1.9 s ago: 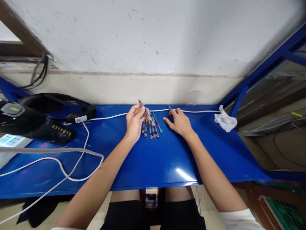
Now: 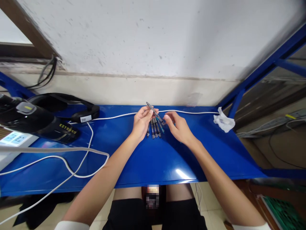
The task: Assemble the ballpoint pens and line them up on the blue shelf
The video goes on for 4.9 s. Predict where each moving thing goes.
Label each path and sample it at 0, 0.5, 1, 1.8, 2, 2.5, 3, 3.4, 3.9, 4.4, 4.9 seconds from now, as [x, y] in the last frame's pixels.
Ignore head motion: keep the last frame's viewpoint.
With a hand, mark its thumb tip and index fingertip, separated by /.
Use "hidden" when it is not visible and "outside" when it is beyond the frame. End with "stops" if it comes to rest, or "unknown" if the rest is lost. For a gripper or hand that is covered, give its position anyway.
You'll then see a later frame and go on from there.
right hand: [165, 117]/[164, 117] [162, 118]/[159, 119] [161, 118]/[159, 121] [161, 118]/[158, 118] [161, 118]/[158, 120] [160, 115]/[166, 126] [160, 117]/[166, 127] [159, 120]/[161, 125] [160, 118]/[163, 126] [160, 119]/[161, 124] [162, 117]/[159, 117]

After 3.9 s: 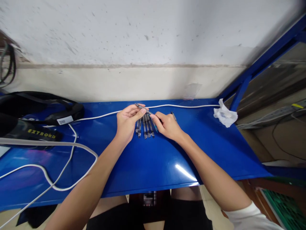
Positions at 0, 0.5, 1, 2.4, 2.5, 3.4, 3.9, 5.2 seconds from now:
black ballpoint pen: [145, 111] [145, 111] [145, 110] [144, 112] [143, 112] [134, 106] [136, 107] [147, 110]
left hand: [147, 110]/[144, 106] [146, 108]/[145, 109] [148, 110]/[146, 108] [147, 109]/[143, 113] [147, 109]/[143, 113] [127, 98]/[129, 104] [130, 99]/[130, 105] [149, 111]/[149, 107]
right hand: [151, 116]/[156, 124] [152, 117]/[153, 122] [154, 115]/[151, 115] [152, 116]/[151, 116] [152, 115]/[152, 117] [155, 113]/[153, 113] [154, 114]/[153, 114] [153, 116]/[151, 115]

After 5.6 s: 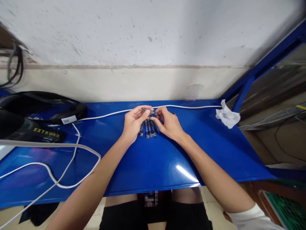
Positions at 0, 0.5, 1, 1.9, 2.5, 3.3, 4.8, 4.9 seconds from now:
black ballpoint pen: [152, 112] [150, 111] [151, 111] [150, 113] [161, 107] [185, 112] [188, 120] [184, 124]
black ballpoint pen: [140, 125] [140, 125] [140, 125] [140, 125] [140, 125] [140, 125] [132, 119] [131, 116]
left hand: [151, 111]/[151, 108] [150, 111]/[151, 108] [149, 110]/[150, 107] [153, 114]/[151, 111] [147, 107]/[148, 108] [142, 117]/[138, 120] [139, 118]/[137, 117] [140, 115]/[139, 113]
right hand: [153, 117]/[154, 114] [155, 116]/[153, 116] [154, 116]/[155, 114] [154, 118]/[154, 120] [164, 104]/[167, 108] [194, 99]/[193, 111] [184, 127]/[179, 119] [181, 131]/[178, 124]

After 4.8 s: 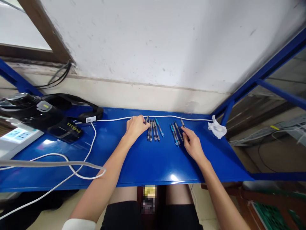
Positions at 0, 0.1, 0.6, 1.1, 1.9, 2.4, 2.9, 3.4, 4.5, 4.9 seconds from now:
black ballpoint pen: [146, 122] [146, 120] [155, 117] [154, 124] [160, 114] [163, 116] [161, 117] stops
left hand: [146, 123]/[145, 123] [147, 121]/[146, 119] [158, 120]/[162, 114] [162, 124]/[166, 122] [157, 118]/[156, 113] [157, 116]/[158, 116] [157, 116]/[155, 120] [159, 116]/[154, 120] stops
right hand: [183, 133]/[179, 127] [180, 136]/[178, 131] [180, 137]/[178, 131] [179, 134]/[179, 124] [161, 121]/[161, 124] [160, 122]/[163, 126] [159, 123]/[162, 126] [159, 123]/[161, 126] [161, 122]/[159, 123] [160, 122]/[158, 122]

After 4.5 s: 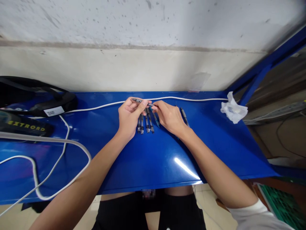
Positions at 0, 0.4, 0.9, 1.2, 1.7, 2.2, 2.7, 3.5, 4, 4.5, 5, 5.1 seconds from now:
black ballpoint pen: [142, 102] [143, 102] [144, 103] [142, 101] [135, 98] [131, 97] [149, 104] stops
left hand: [148, 101]/[145, 103] [149, 101]/[144, 104] [151, 102]/[146, 104] [147, 100]/[142, 104] [138, 94]/[135, 98] [132, 91]/[130, 95] [153, 105]/[150, 102] stops

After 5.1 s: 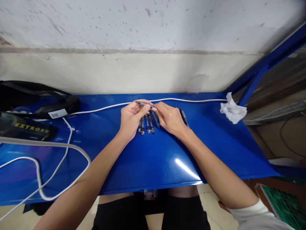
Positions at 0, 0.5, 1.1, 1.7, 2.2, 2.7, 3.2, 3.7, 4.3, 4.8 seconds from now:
black ballpoint pen: [147, 105] [143, 103] [144, 103] [143, 103] [169, 102] [183, 108] [184, 106] [185, 87] [187, 117] [190, 119]
black ballpoint pen: [140, 126] [140, 126] [140, 126] [140, 126] [140, 126] [138, 122] [138, 121] [136, 111] [137, 106] [146, 112]
left hand: [152, 106]/[150, 103] [147, 101]/[145, 102] [150, 104]/[147, 101] [148, 104]/[147, 101] [136, 95]/[139, 98] [144, 110]/[142, 108] [141, 111]/[142, 108] [139, 113]/[139, 109] [144, 107]/[147, 99] [147, 112]/[158, 107]
right hand: [154, 109]/[152, 112] [154, 109]/[153, 111] [153, 109]/[152, 113] [153, 106]/[151, 115] [184, 82]/[179, 94] [193, 92]/[192, 101] [199, 87]/[191, 101] [192, 83]/[182, 89] [185, 122]/[180, 114] [187, 119]/[186, 117]

